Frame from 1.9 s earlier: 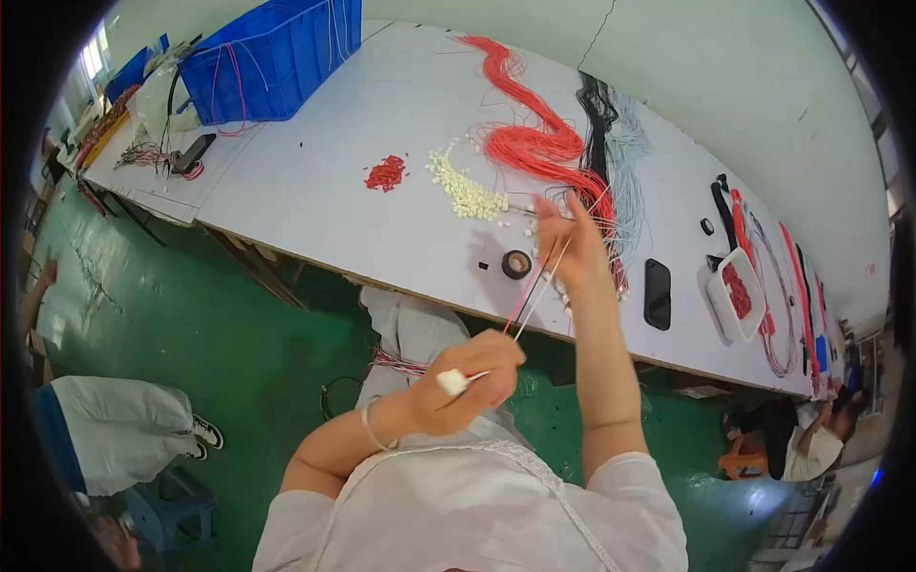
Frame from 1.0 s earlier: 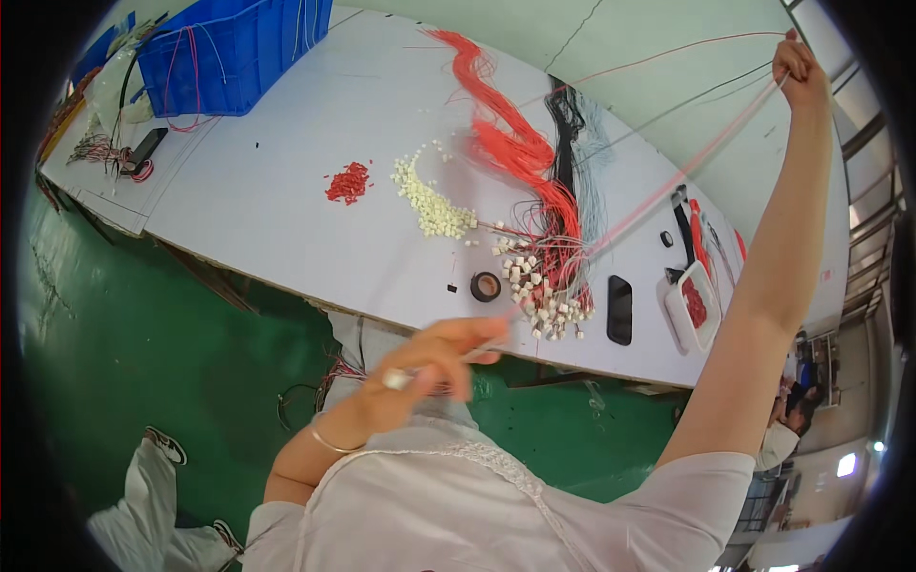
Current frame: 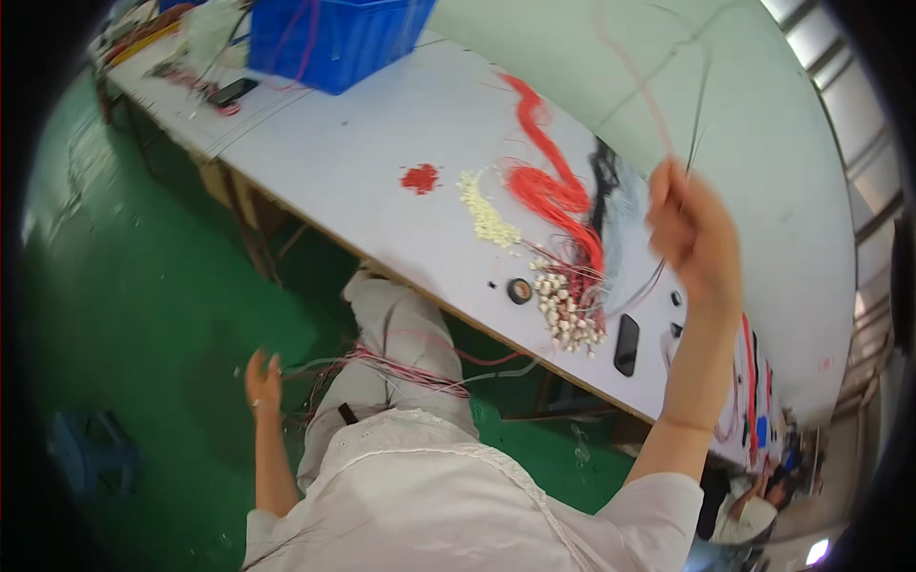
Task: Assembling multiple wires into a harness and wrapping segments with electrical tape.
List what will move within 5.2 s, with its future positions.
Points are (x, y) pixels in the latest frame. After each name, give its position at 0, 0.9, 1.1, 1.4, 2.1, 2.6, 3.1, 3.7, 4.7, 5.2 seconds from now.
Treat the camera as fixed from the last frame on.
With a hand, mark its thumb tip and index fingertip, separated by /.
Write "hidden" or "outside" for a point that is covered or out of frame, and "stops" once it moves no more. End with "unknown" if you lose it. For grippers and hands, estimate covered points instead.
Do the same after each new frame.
red, black and gray wire set: (522, 363) (460, 383) (458, 379) (453, 369) (454, 319) (470, 312) (509, 311) (519, 297) (512, 311) (506, 311)
small white connector housing: hidden hidden hidden hidden hidden hidden (477, 237) (479, 259) (481, 288) (478, 295)
left hand: (275, 359)/(260, 351) (416, 318)/(455, 334) (447, 336)/(476, 355) (456, 352)/(466, 366) (425, 312)/(421, 308) (451, 294)/(454, 281) (474, 242)/(473, 235) (475, 257)/(477, 257) (476, 292)/(483, 279) (473, 298)/(479, 289)
right hand: (681, 167)/(661, 200) (521, 405)/(512, 414) (495, 373)/(496, 334) (431, 340)/(423, 339) (444, 324)/(439, 319) (469, 312)/(469, 316) (485, 308)/(486, 309) (496, 288)/(498, 288) (494, 307)/(504, 300) (488, 301)/(496, 296)

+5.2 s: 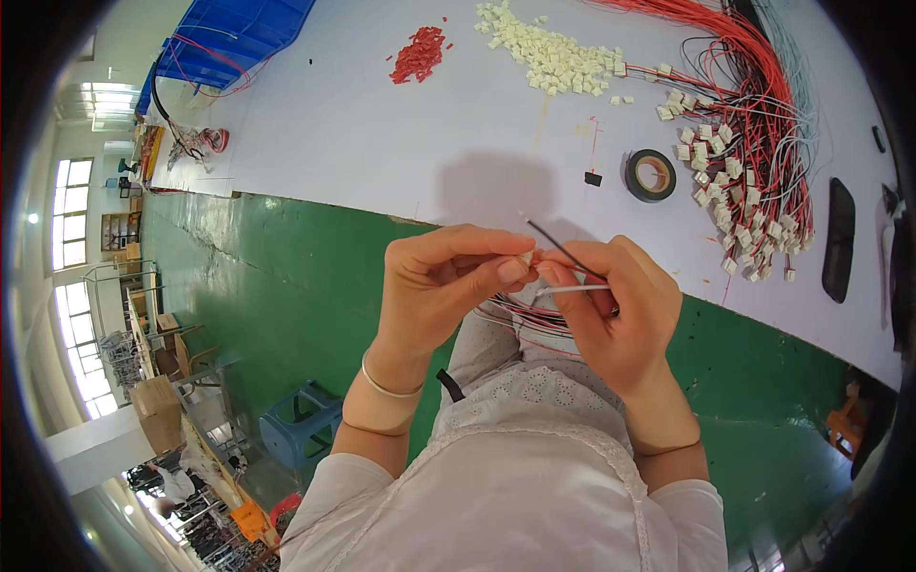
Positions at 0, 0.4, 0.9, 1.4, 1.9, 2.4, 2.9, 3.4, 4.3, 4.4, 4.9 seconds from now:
red, black and gray wire set: (588, 279) (588, 263) (563, 252) (549, 269) (575, 285) (577, 285) (568, 287) (569, 304) (523, 292) stops
small white connector housing: (525, 259) (520, 245) (506, 251) (497, 259) (502, 255) (509, 261) (512, 261) (502, 266) (489, 267) stops
left hand: (514, 268)/(523, 246) (506, 252)/(512, 233) (495, 256)/(501, 229) (496, 266)/(505, 241) (494, 264)/(498, 232) (502, 269)/(500, 244) (508, 271)/(514, 254) (499, 269)/(501, 262) (483, 272)/(492, 267) stops
right hand: (547, 266)/(559, 254) (546, 260)/(555, 250) (566, 258)/(552, 253) (568, 276)/(562, 276) (549, 269)/(549, 256) (544, 269)/(547, 262) (544, 270)/(544, 261) (532, 283)/(532, 274) (552, 294)/(535, 272) stops

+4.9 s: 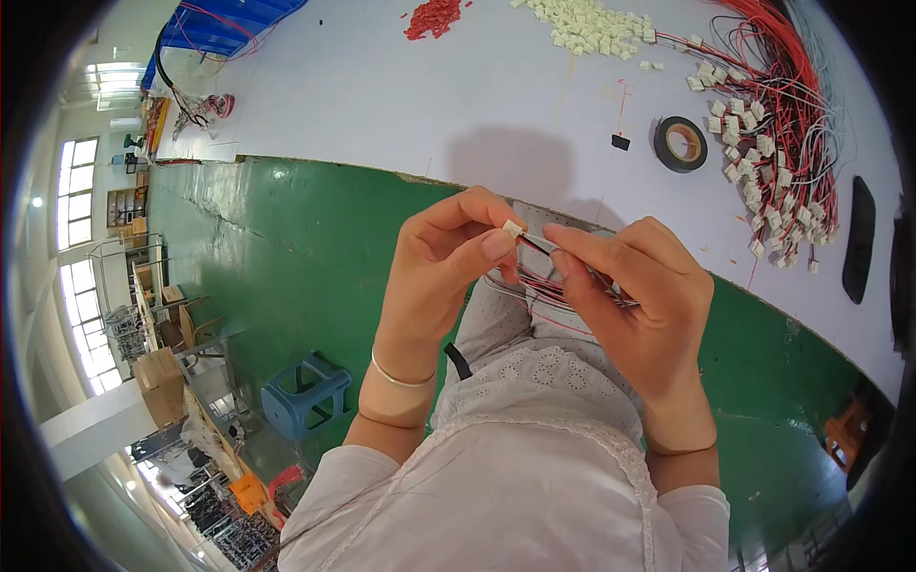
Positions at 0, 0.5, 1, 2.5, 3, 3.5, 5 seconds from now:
red, black and gray wire set: (545, 253) (542, 243) (585, 270) (459, 213) (459, 200) (468, 210) (476, 205)
small white connector housing: (512, 229) (519, 232) (527, 243) (430, 158) (432, 145) (439, 153) (447, 129)
small red locking clip: hidden hidden hidden hidden hidden (460, 32) (443, 141)
left hand: (505, 235)/(514, 226) (518, 244)/(518, 227) (529, 250)/(527, 234) (433, 180)/(438, 148) (437, 169)/(442, 137) (446, 177)/(451, 147) (453, 167)/(458, 135)
right hand: (575, 263)/(562, 232) (561, 255)/(560, 238) (557, 250)/(564, 250) (472, 24)/(464, 17) (478, 26)/(478, 18) (465, 33)/(465, 25) (462, 135)/(449, 128)

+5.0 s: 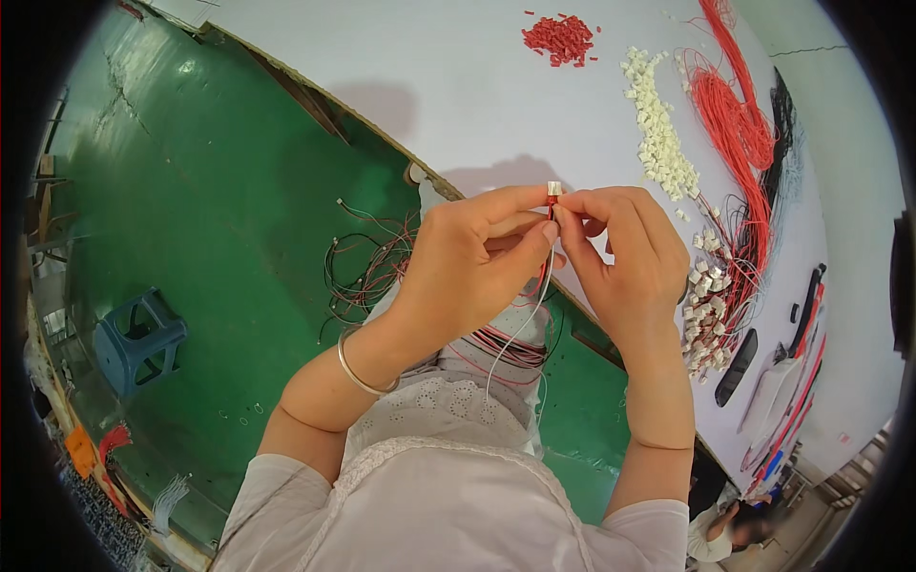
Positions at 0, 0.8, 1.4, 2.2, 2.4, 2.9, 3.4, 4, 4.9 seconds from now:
red, black and gray wire set: (545, 279) (545, 284) (460, 366) (518, 285) (518, 285) (492, 377) (515, 326) (560, 401) (521, 447)
small white connector housing: (554, 187) (559, 194) (584, 220) (596, 268) (596, 268) (589, 273) (596, 301) (604, 349) (577, 362)
small red locking clip: (552, 202) (558, 208) (575, 230) (586, 269) (587, 269) hidden hidden hidden hidden
left hand: (546, 232)/(554, 196) (543, 241)/(557, 198) (562, 238)/(577, 227) (579, 274)/(590, 282) (579, 276)/(591, 290) (565, 267)/(571, 304) (582, 302)/(592, 316) (587, 350)/(595, 355) (555, 380)/(576, 369)
right hand: (572, 208)/(578, 202) (575, 216)/(583, 208) (588, 238)/(600, 212) (600, 273)/(595, 252) (602, 273)/(598, 255) (592, 282)/(589, 262) (593, 307)/(594, 284) (601, 360)/(600, 334) (588, 375)/(592, 347)

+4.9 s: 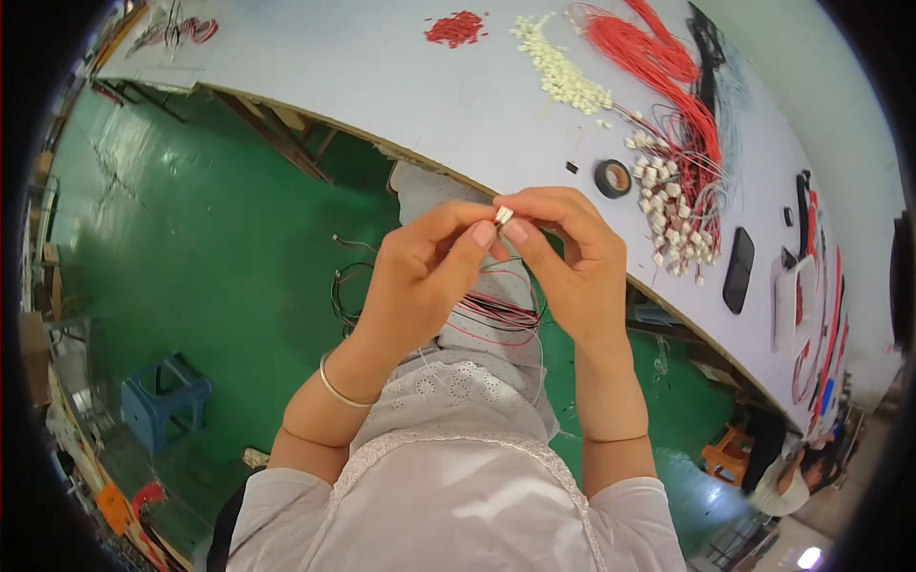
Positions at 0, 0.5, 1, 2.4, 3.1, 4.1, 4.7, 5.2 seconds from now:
red, black and gray wire set: (484, 322) (529, 367) (464, 283) (480, 264) (489, 277) (495, 278) (498, 287) (510, 270)
black electrical tape roll: (613, 179) (613, 179) (613, 176) (459, 296) (466, 279) (480, 291) (491, 293) (508, 285)
small white connector housing: (504, 216) (538, 286) (414, 192) (424, 260) (445, 262) hidden hidden hidden
left hand: (489, 236)/(509, 227) (522, 304)/(527, 300) (430, 231)/(439, 226) (450, 265)/(471, 248) (458, 289)/(462, 232) (455, 291)/(462, 276) (453, 278)/(453, 269) (461, 272)/(465, 261)
right hand: (519, 226)/(512, 200) (540, 296)/(537, 281) (616, 198)/(628, 171) (492, 274)/(498, 225) (469, 304)/(478, 254) (477, 309)/(481, 249) (482, 285)/(480, 261) (495, 276)/(495, 263)

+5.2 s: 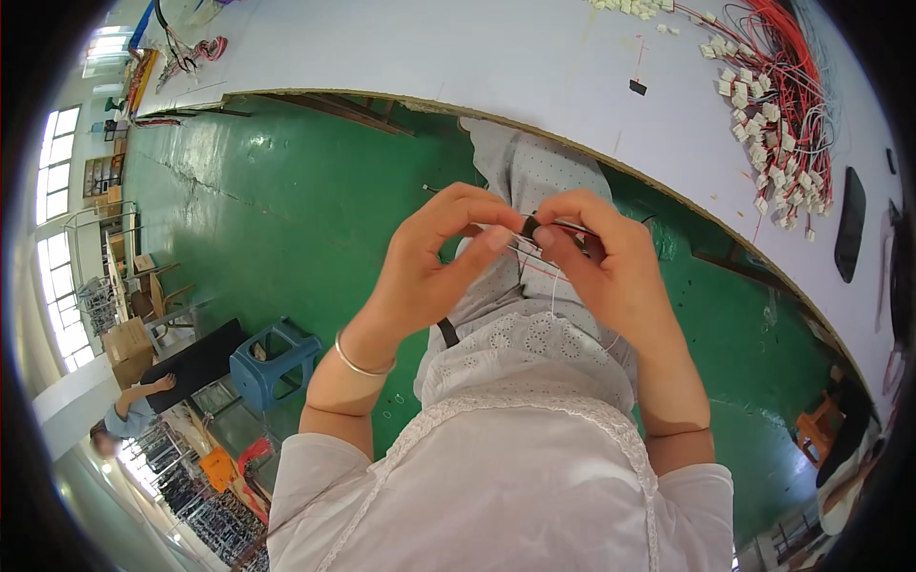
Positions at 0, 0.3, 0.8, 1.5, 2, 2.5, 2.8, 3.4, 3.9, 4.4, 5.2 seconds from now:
red, black and gray wire set: (565, 227) (524, 228) (563, 237) (549, 251) (542, 252) (546, 252) (545, 248) (542, 244) (530, 238) (525, 267) (537, 265)
black electrical tape roll: (570, 243) (552, 248) (575, 308) (559, 297) (558, 296) (553, 301) (552, 297) (558, 289) (505, 286) (486, 261) (503, 268)
left hand: (503, 236)/(507, 221) (497, 230)/(504, 220) (519, 261)/(532, 256) (516, 289)/(524, 268) (518, 300)/(520, 278) (516, 298)/(522, 279) (516, 298)/(521, 277) (519, 293)/(519, 275) (490, 274)/(487, 270) (480, 275)/(479, 262) (491, 291)/(500, 277)
right hand: (548, 236)/(547, 219) (555, 254)/(553, 239) (575, 300)/(573, 287) (540, 290)/(543, 281) (533, 287)/(537, 283) (533, 285)/(535, 286) (533, 280)/(535, 279) (530, 280)/(535, 279) (552, 262)/(550, 250) (515, 269)/(518, 263) (508, 255)/(523, 275)

